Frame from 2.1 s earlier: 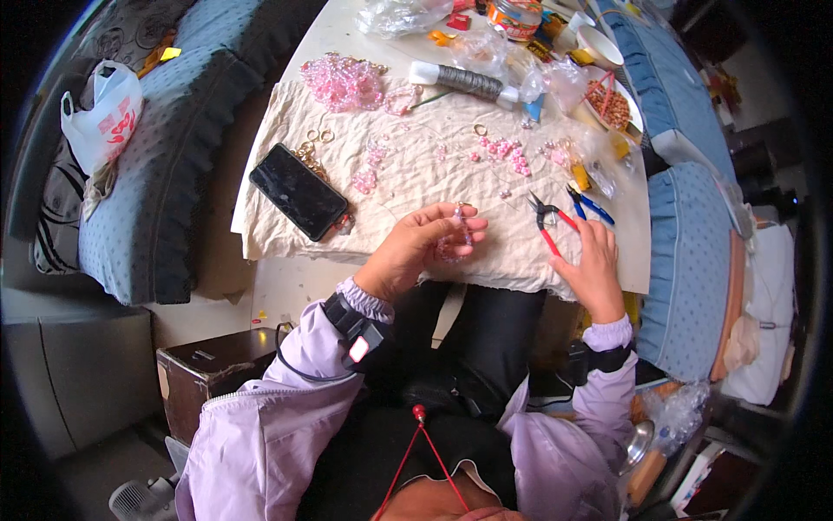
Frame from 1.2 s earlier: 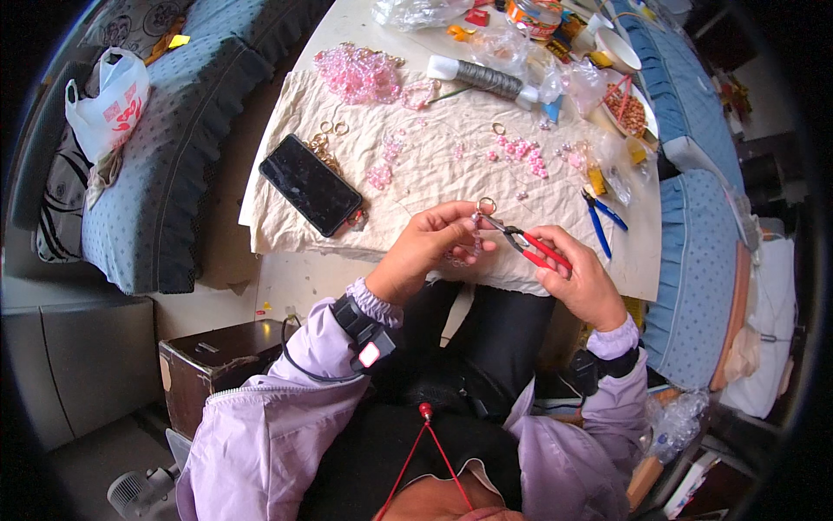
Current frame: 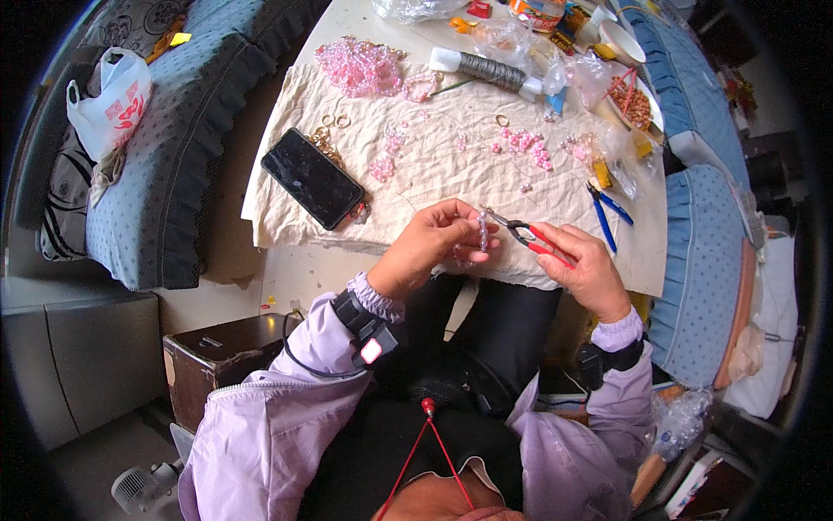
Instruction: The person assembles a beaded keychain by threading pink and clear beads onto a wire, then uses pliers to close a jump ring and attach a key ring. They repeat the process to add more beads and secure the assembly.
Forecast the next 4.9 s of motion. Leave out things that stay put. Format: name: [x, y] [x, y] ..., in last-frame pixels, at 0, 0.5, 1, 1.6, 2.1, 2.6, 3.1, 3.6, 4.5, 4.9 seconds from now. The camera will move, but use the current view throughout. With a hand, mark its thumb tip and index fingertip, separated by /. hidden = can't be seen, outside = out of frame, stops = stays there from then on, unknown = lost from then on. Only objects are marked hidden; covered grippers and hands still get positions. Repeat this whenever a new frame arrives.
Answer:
pink and clear beaded loop with gold ring: [478, 236] [477, 242] [490, 265] [500, 282] [490, 299] [480, 296] [477, 285] [479, 290] [487, 267] [486, 256]
red-handled pliers: [527, 233] [565, 215] [576, 227] stops
left hand: [475, 217]/[484, 219] [472, 224]/[487, 221] [479, 239]/[494, 231] [506, 278]/[519, 234] [487, 283]/[511, 242] [491, 282]/[503, 266] [486, 290]/[496, 279] [494, 282]/[501, 276] [497, 251]/[505, 253] [505, 252]/[505, 252]
right hand: [540, 262]/[539, 226] [567, 235]/[571, 211] [501, 246]/[491, 239] [511, 272]/[521, 274] [509, 282]/[516, 279] [505, 279]/[513, 278] [499, 284]/[500, 280] [511, 269]/[513, 275] [521, 243]/[521, 249] [523, 241]/[524, 246]

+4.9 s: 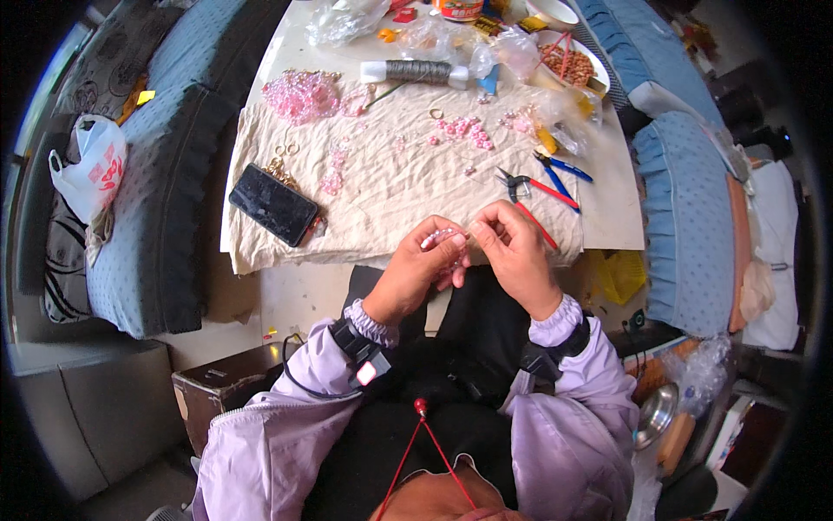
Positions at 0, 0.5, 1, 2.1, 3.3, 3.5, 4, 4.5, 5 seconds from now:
pink and clear beaded loop with gold ring: [442, 244] [435, 235] [432, 236] [413, 229] [413, 242] [414, 238] [418, 233] [424, 234] [426, 227]
blue-handled wire cutters: [557, 168] [557, 168] [557, 168] [584, 163] [447, 224] [451, 226] [456, 223] stops
left hand: [459, 235]/[461, 236] [453, 222]/[451, 228] [442, 219]/[443, 224] [401, 205]/[410, 204] [405, 210]/[417, 214] [409, 210]/[416, 210] [423, 217]/[416, 212] [429, 225]/[416, 219] [438, 231]/[425, 223]
right hand: [474, 221]/[479, 226] [469, 220]/[476, 221] [534, 189]/[543, 175] [580, 174]/[587, 147] [474, 241]/[455, 207] [472, 243]/[459, 211] [476, 240]/[469, 209] [479, 241]/[473, 209] [482, 242]/[473, 208]

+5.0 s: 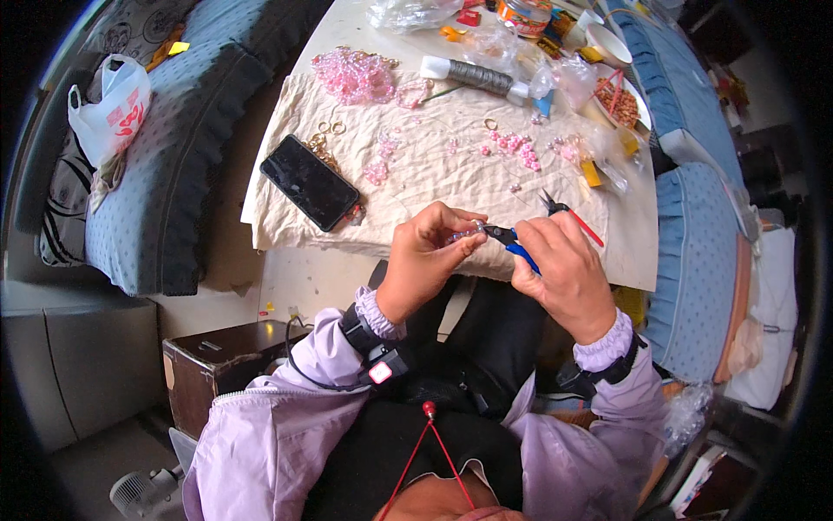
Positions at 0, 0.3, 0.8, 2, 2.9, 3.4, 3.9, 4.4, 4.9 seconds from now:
pink and clear beaded loop with gold ring: [463, 234] [464, 233] [468, 234] [393, 87] [392, 100] stops
blue-handled wire cutters: [512, 241] [514, 241] [511, 239] [583, 198] [587, 203] stops
thin beading wire: hidden hidden hidden hidden hidden hidden [397, 112] [465, 163] [521, 215]
left hand: [476, 241]/[466, 231] [477, 240]/[466, 230] [484, 242]/[470, 233] [403, 82]/[398, 70] [418, 209]/[424, 200] [418, 227]/[425, 217] [418, 227]/[425, 216] [422, 214]/[433, 208] [495, 200]/[501, 182]
right hand: [521, 262]/[520, 227] [522, 263]/[522, 227] [523, 262]/[523, 231] [585, 212]/[592, 189] [538, 139]/[542, 132] [393, 147]/[381, 139] [404, 113]/[401, 107] [608, 141]/[592, 136] [527, 218]/[531, 211]

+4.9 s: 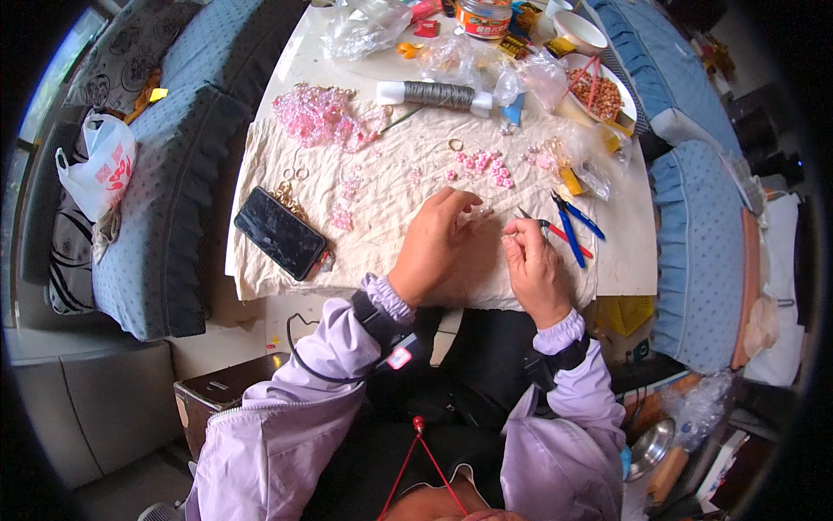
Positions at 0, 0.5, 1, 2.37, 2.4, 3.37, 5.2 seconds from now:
thin beading wire: [500, 236] [511, 219] [500, 213] [468, 211] [468, 211] [463, 214] [490, 169]
left hand: [470, 224]/[474, 204] [485, 216]/[481, 209] [455, 222]/[453, 201] [451, 224]/[448, 212] [451, 224]/[448, 213] [456, 221]/[450, 214] [403, 207]/[405, 197]
right hand: [505, 239]/[510, 230] [514, 224]/[520, 219] [503, 215]/[509, 209] [472, 211]/[479, 206] [472, 211]/[479, 206] [470, 213]/[475, 212] [499, 155]/[493, 157]

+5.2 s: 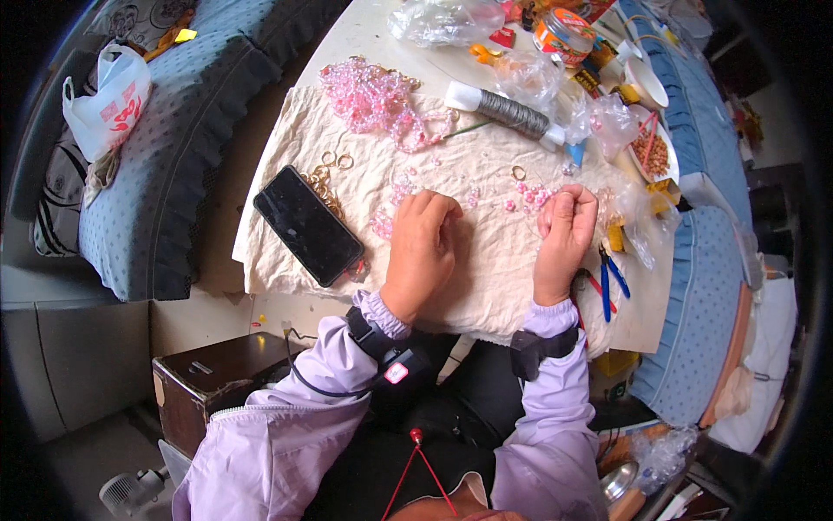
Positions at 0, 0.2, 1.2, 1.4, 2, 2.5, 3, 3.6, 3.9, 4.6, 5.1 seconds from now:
thin beading wire: [544, 206] [519, 188] [499, 195] [504, 186] [512, 189] [491, 208] [469, 229] [479, 223] [484, 218] [476, 207] [478, 210]
left hand: [448, 223]/[454, 215] [452, 224]/[461, 212] [477, 201]/[481, 191] [485, 200]/[490, 188] [488, 168]/[490, 164] [491, 181]/[484, 174] [447, 245]/[448, 230] [416, 207]/[422, 180] [415, 189]/[419, 173] [431, 216]/[449, 203] [430, 225]/[441, 205]
right hand: [557, 194]/[550, 194] [532, 192]/[533, 191] [503, 197]/[513, 194] [506, 194]/[516, 192] [514, 190]/[522, 189] [523, 187]/[527, 183] [479, 232]/[485, 225] [483, 229]/[490, 222] [488, 224]/[495, 218] [486, 214]/[493, 211] [484, 215]/[492, 212]

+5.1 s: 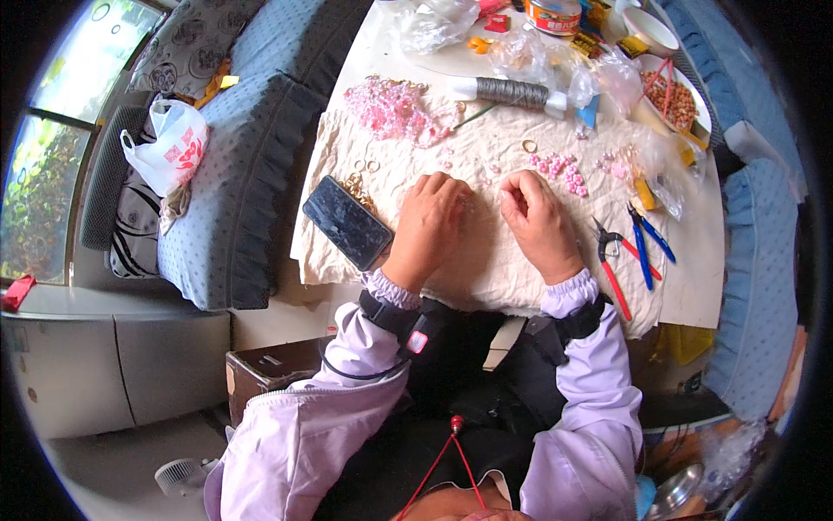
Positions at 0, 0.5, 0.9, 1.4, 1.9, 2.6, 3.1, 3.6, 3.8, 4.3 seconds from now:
thin beading wire: [497, 189] [499, 196] [494, 210] [491, 215] [489, 217] [483, 217] [481, 222] [483, 219] [487, 216] [489, 216]
left hand: [459, 211]/[465, 191] [454, 213]/[453, 192] [467, 238]/[469, 224] [474, 239]/[476, 219] [475, 236]/[474, 224] [472, 233]/[472, 220] [476, 235]/[470, 228] [475, 235]/[467, 229] [474, 232]/[471, 223] [474, 231]/[472, 220]
right hand: [504, 193]/[511, 189] [506, 197]/[511, 194] [506, 210]/[509, 200] [503, 214]/[503, 207] [499, 219]/[501, 208] [493, 219]/[496, 209] [487, 225]/[492, 216] [493, 223]/[498, 215] [497, 215]/[505, 209] [501, 219]/[505, 210]

